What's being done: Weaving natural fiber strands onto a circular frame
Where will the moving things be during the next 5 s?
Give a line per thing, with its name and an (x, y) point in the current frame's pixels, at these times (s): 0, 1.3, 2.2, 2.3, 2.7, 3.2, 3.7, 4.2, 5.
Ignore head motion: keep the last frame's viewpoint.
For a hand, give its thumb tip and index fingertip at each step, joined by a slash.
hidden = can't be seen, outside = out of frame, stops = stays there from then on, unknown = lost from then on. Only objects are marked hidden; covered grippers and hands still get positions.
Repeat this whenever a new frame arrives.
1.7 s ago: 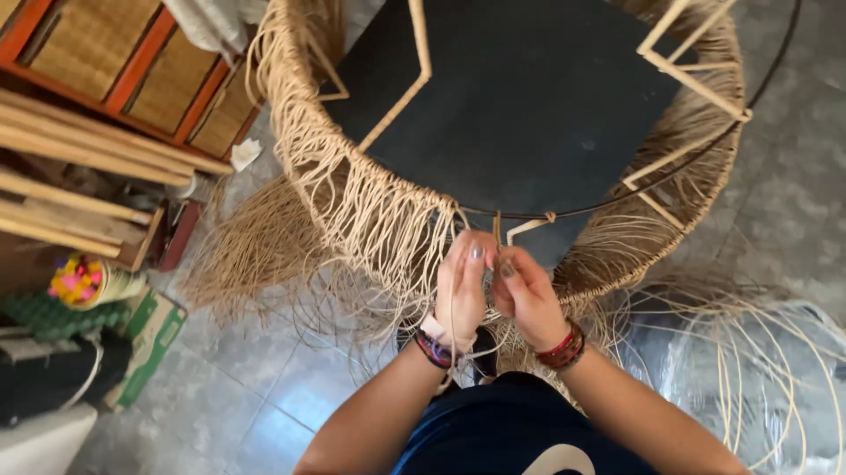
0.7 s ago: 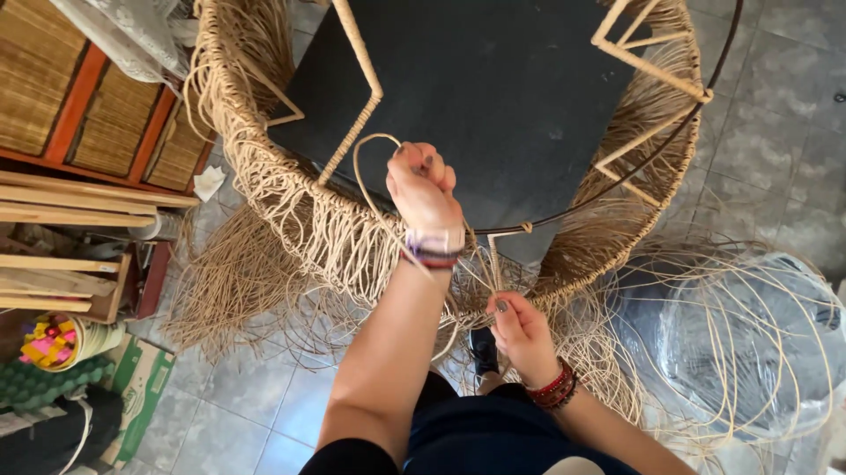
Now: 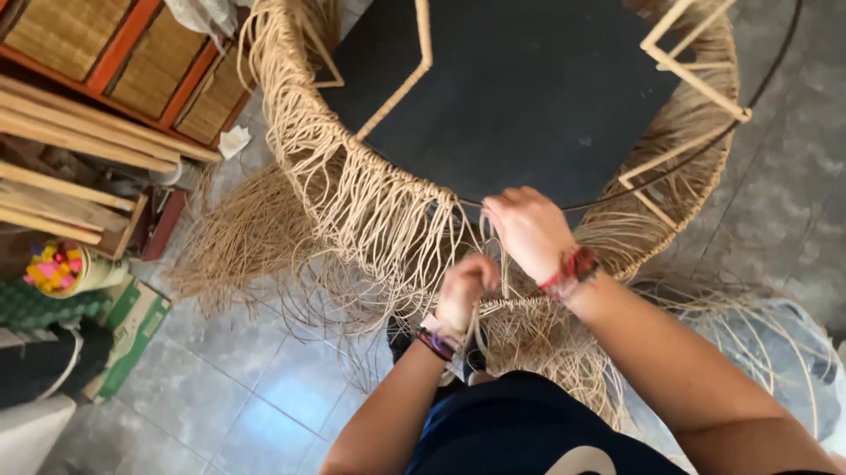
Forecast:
bunch of long tan fiber strands: (403, 231) (398, 232) (313, 212) (302, 215) (312, 208) (317, 201) (304, 201) (336, 199) (341, 218)
left hand: (479, 270)/(492, 275) (374, 331)/(371, 307) (362, 200)/(341, 163) (362, 201)/(339, 163) (373, 187)/(355, 165) (377, 197)/(368, 181) (359, 204)/(346, 177) (362, 201)/(351, 173) (394, 298)/(361, 229)
right hand: (489, 213)/(491, 213) (451, 242)/(465, 220) (411, 227)/(445, 193) (407, 229)/(440, 193) (406, 224)/(433, 190) (401, 215)/(422, 187) (406, 214)/(428, 188) (419, 208)/(446, 183) (365, 264)/(385, 235)

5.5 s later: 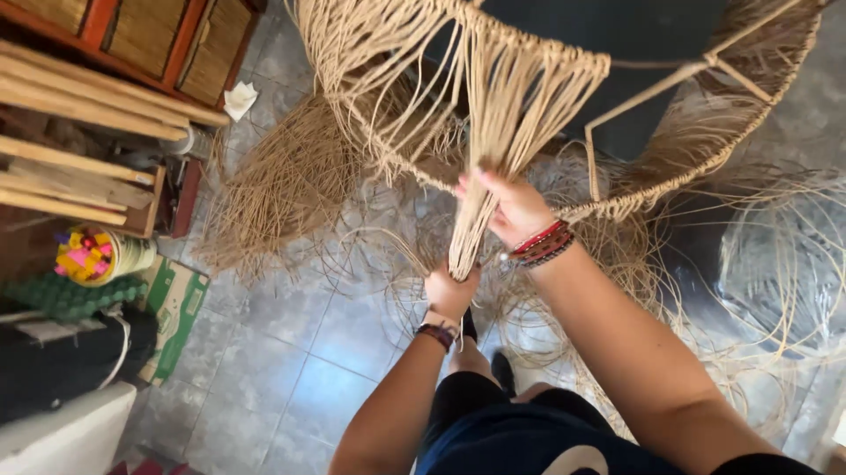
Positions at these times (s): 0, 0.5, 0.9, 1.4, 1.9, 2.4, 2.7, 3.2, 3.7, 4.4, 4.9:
bunch of long tan fiber strands: (492, 152) (478, 203) (504, 235) (480, 275) (551, 348) (578, 357) (531, 349) (481, 329) (356, 297) (436, 111) (436, 111)
left hand: (475, 263)/(460, 265) (543, 351)/(511, 314) (529, 440)/(518, 427) outside outside outside outside (216, 454)/(222, 436) (100, 375)/(94, 357) (404, 461)/(398, 459) (591, 449)/(592, 446)
right hand: (469, 167)/(471, 168) (479, 374)/(473, 358) (501, 401)/(518, 411) outside/(470, 468) outside outside outside (283, 445)/(281, 446) (137, 462)/(153, 413) (424, 425)/(429, 398) (578, 423)/(582, 400)

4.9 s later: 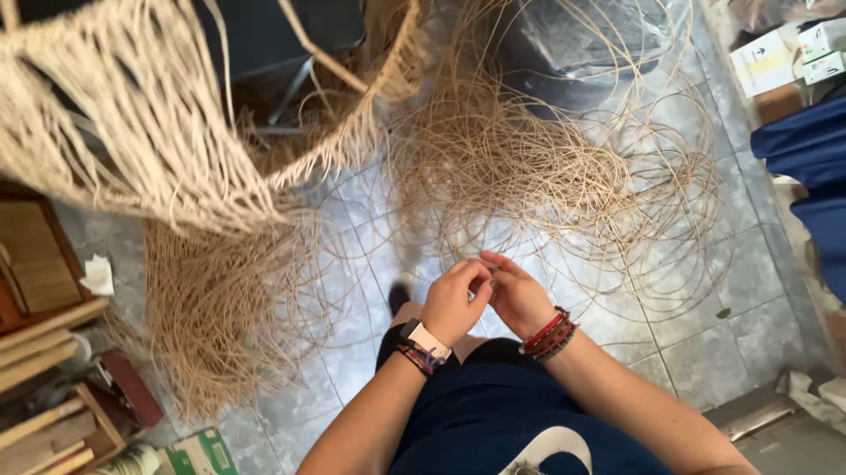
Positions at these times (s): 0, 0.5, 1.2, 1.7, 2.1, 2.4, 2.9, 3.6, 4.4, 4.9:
single tan fiber strand: hidden hidden hidden (586, 130) (685, 81) (709, 120) (750, 85) (736, 99) (727, 38) (731, 38)
left hand: (489, 284)/(488, 281) (528, 172)/(530, 172) (570, 146)/(573, 153) (582, 136)/(593, 148) (686, 76)/(681, 99) (661, 147)/(652, 159) (695, 131)/(684, 146) (683, 141)/(682, 145) (745, 5)/outside (702, 80)/(720, 89)
right hand: (489, 274)/(483, 254) (537, 184)/(534, 176) (581, 170)/(573, 187) (591, 139)/(588, 151) (726, 80)/(666, 90) (727, 47)/(707, 61) outside/(756, 3) (764, 25)/(739, 30) (719, 57)/(707, 74) outside

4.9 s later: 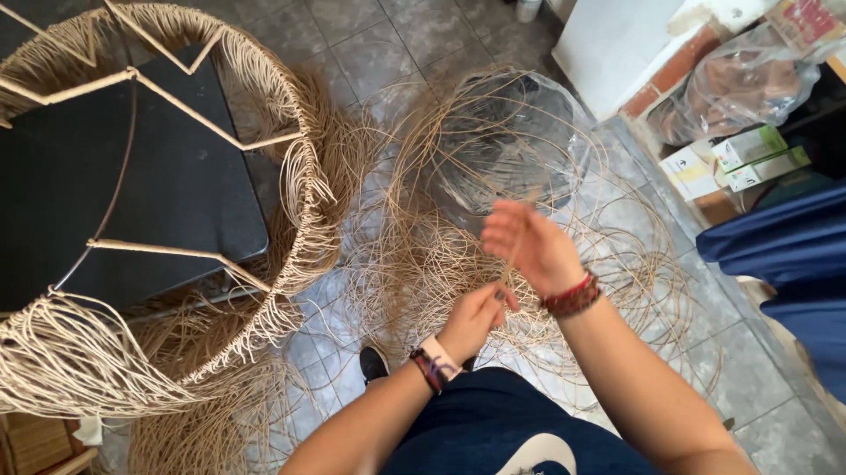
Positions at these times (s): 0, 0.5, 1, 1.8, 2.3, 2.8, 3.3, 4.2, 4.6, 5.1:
single tan fiber strand: (510, 264) (467, 233) (470, 235) (518, 287) (427, 277) (313, 322) (212, 356) (115, 335) (114, 329) (57, 294)
left hand: (500, 296)/(515, 304) (434, 262)/(451, 249) (471, 237)/(492, 225) (473, 295)/(466, 289) (343, 358)/(347, 325) (269, 394)/(250, 373) (202, 405)/(167, 375) (72, 404)/(85, 390) (65, 418)/(84, 405) (68, 343)/(60, 323)
right hand: (530, 207)/(496, 206) (514, 233)/(500, 249) (495, 277)/(493, 296) (563, 293)/(565, 297) (530, 265)/(524, 270) (361, 286)/(375, 286) (238, 326)/(255, 322) (168, 276)/(180, 279) (169, 251)/(183, 254) (52, 266)/(56, 282)

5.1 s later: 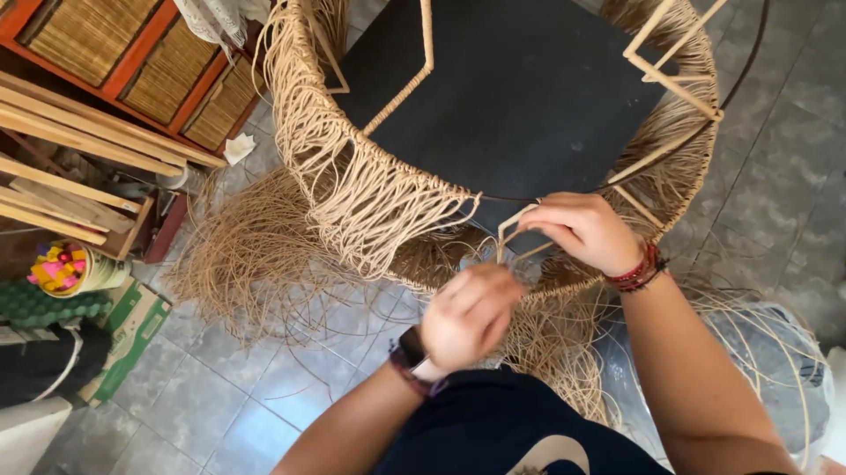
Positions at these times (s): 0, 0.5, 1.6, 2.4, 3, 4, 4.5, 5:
single tan fiber strand: (531, 251) (505, 227) (517, 230) (508, 226) (494, 237) stops
left hand: (508, 303)/(525, 287) (527, 320)/(514, 342) (508, 248)/(517, 253) (507, 255)/(510, 240) (483, 261)/(497, 284) (526, 305)/(534, 317) (510, 288)/(527, 277) (528, 324)/(522, 301)
right hand: (540, 217)/(521, 222) (549, 214)/(533, 210) (524, 262)/(527, 255) (524, 247)/(510, 239) (507, 238)/(507, 241) (498, 235)/(496, 237) stops

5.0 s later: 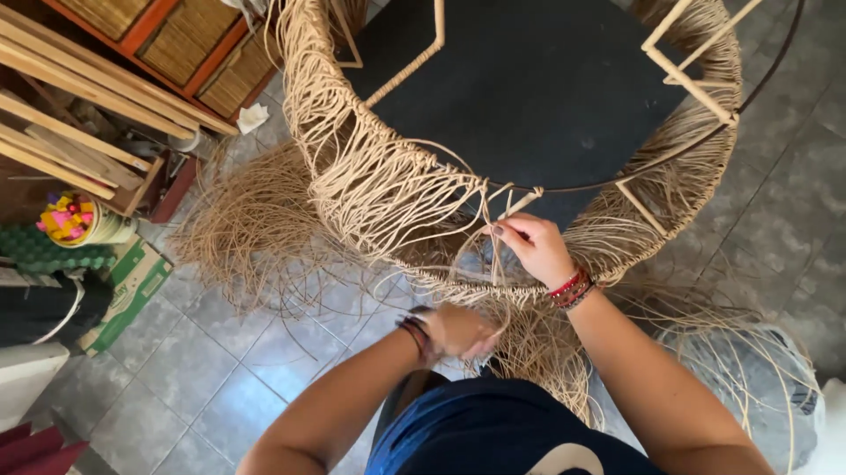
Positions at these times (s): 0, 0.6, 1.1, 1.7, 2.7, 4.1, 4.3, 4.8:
single tan fiber strand: (485, 231) (482, 234) (480, 233) (497, 211) (491, 223) hidden hidden hidden
left hand: (515, 319)/(513, 297) (449, 373)/(446, 363) (479, 307)/(475, 317) (454, 139)/(466, 178) (500, 259)/(488, 283) (574, 427)/(593, 436) outside (624, 461)/(624, 472)
right hand: (493, 233)/(491, 232) (490, 234)/(487, 234) (487, 233)/(482, 232) (508, 236)/(502, 224) (487, 291)/(490, 301) (563, 441)/(576, 419) outside outside/(627, 467)

